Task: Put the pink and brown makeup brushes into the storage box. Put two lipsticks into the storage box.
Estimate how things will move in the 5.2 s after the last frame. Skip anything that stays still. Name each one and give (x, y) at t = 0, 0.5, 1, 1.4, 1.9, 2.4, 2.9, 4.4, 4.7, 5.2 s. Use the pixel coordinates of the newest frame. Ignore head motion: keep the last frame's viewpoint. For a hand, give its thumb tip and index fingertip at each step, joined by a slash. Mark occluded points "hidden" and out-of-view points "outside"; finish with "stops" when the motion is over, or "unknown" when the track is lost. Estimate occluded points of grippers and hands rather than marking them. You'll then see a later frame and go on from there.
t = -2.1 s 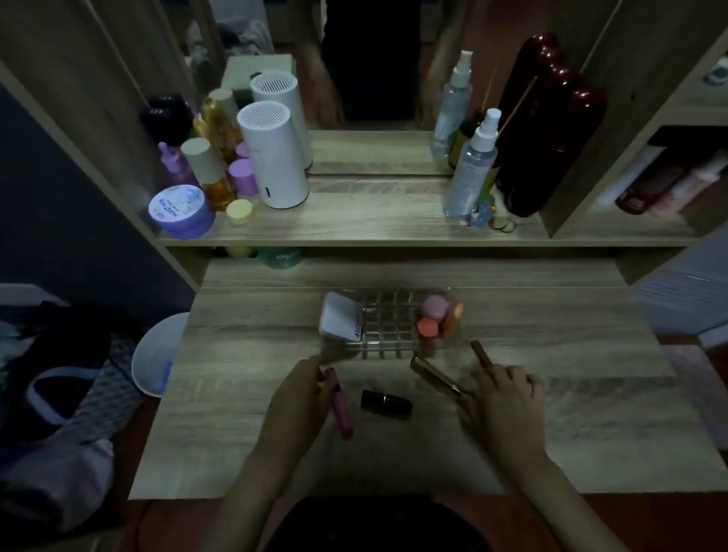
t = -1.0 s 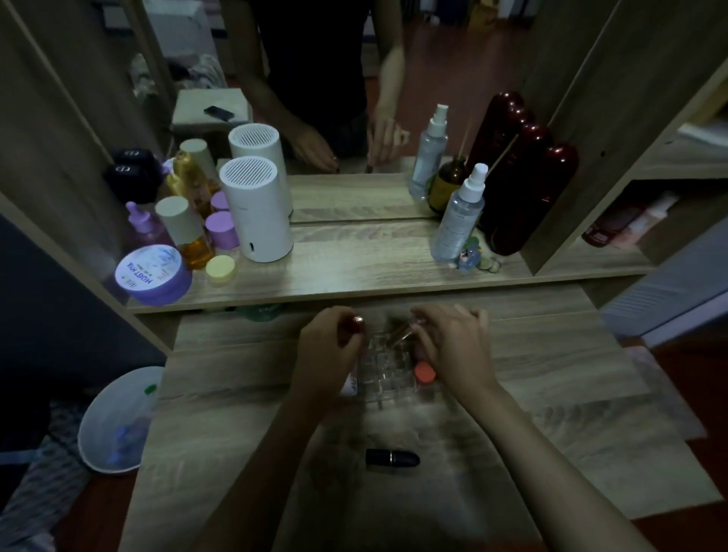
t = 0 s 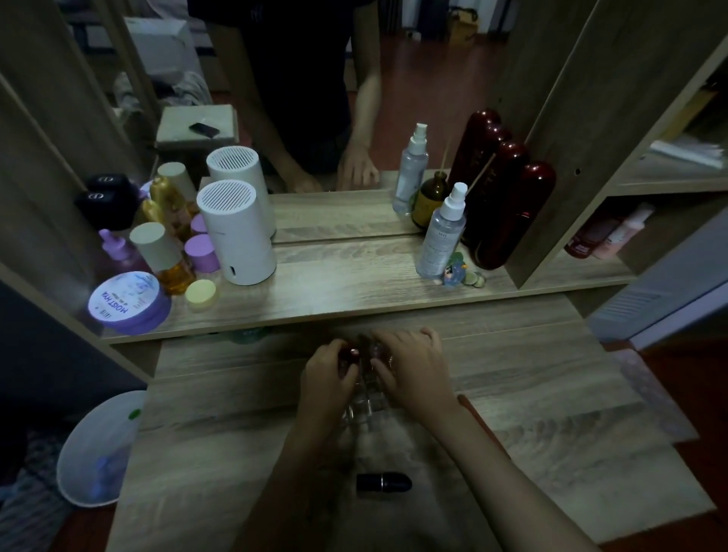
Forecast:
slim brown makeup tube: (477, 418) (475, 415) (473, 412) (487, 437) (441, 350) (392, 354) hidden (384, 346) stops
black bullet-shaped lipstick: (383, 483) (383, 483) (383, 483) (383, 483) (383, 483) (383, 483) (383, 483) (406, 428) (391, 374) (381, 377)
dark lipstick with square silver top: (270, 481) (270, 481) (270, 481) hidden hidden hidden (276, 481) (336, 376) (349, 372) (355, 383)
left hand: (356, 362)/(352, 346) (367, 365)/(349, 328) (355, 393)/(312, 336) (327, 416)/(284, 363) (300, 435)/(279, 398) (297, 439)/(286, 411) (277, 480)/(258, 455) (348, 385)/(347, 373) (352, 388)/(354, 371) (352, 394)/(355, 378)
right hand: (373, 358)/(373, 332) (470, 400)/(485, 366) (468, 416)/(463, 393) (483, 414)/(482, 401) (438, 365)/(421, 346) (405, 359)/(397, 349) (398, 355)/(374, 336) (418, 434)/(411, 418) (400, 377)/(393, 361) (383, 376)/(376, 367)

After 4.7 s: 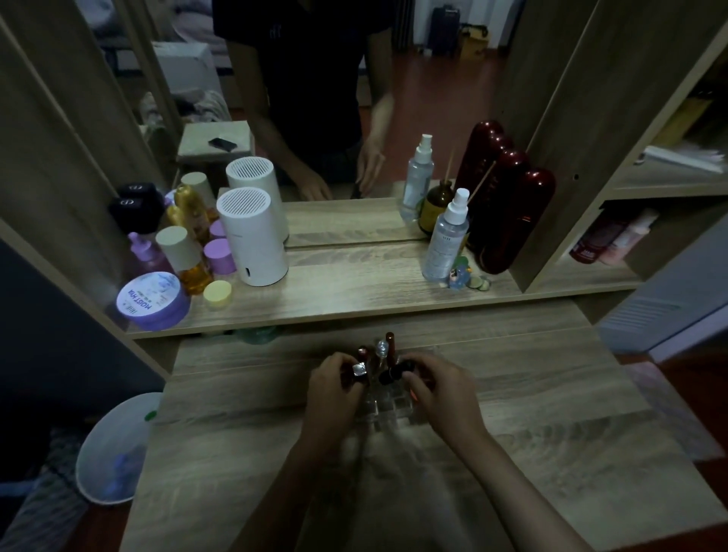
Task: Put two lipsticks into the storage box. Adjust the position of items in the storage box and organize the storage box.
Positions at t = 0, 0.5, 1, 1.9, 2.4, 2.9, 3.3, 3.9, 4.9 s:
black bullet-shaped lipstick: (396, 372) (386, 376) (383, 376) stops
left hand: (359, 386)/(361, 369) (359, 393)/(362, 377) (364, 388)/(361, 373) (380, 349)/(381, 333) (382, 350)/(380, 328) (287, 391)/(280, 378) (296, 388)/(311, 386) (362, 370)/(355, 360) (355, 351)/(352, 336)
right hand: (405, 375)/(398, 360) (389, 376)/(382, 366) (390, 379)/(387, 368) (405, 350)/(395, 340) (403, 352)/(396, 332) (495, 357)/(475, 349) (487, 376)/(458, 369) (385, 373)/(388, 367) (392, 354)/(397, 348)

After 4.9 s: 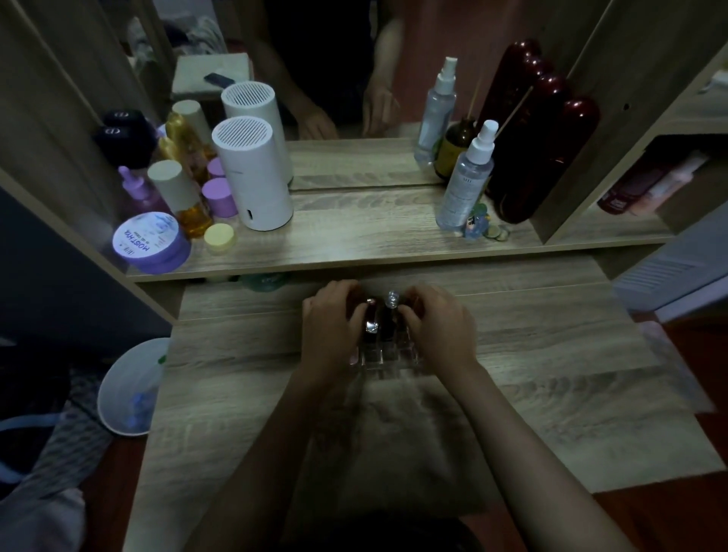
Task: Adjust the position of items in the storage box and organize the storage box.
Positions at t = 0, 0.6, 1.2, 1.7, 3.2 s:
pink makeup tube: (371, 307) (371, 307) (371, 307) (371, 307) (541, 296)
gold makeup tube with silver tip: (391, 303) (391, 303) (391, 303) (391, 303) (576, 289)
slim brown makeup tube: (408, 307) (408, 307) (408, 307) (408, 307) (579, 294)
black bullet-shaped lipstick: (387, 326) (387, 326) (387, 326) (387, 326) (577, 313)
dark lipstick with square silver top: (371, 328) (371, 328) (371, 328) (371, 328) (549, 317)
clear acrylic storage box: (386, 344) (386, 344) (386, 344) (386, 344) (610, 324)
left hand: (363, 301)/(360, 285) (374, 303)/(372, 293) (273, 320)/(293, 314) (286, 329)/(310, 330) (474, 313)/(484, 314)
right hand: (402, 305)/(407, 299) (396, 298)/(398, 290) (521, 315)/(492, 316) (498, 334)/(467, 334) (654, 307)/(608, 315)

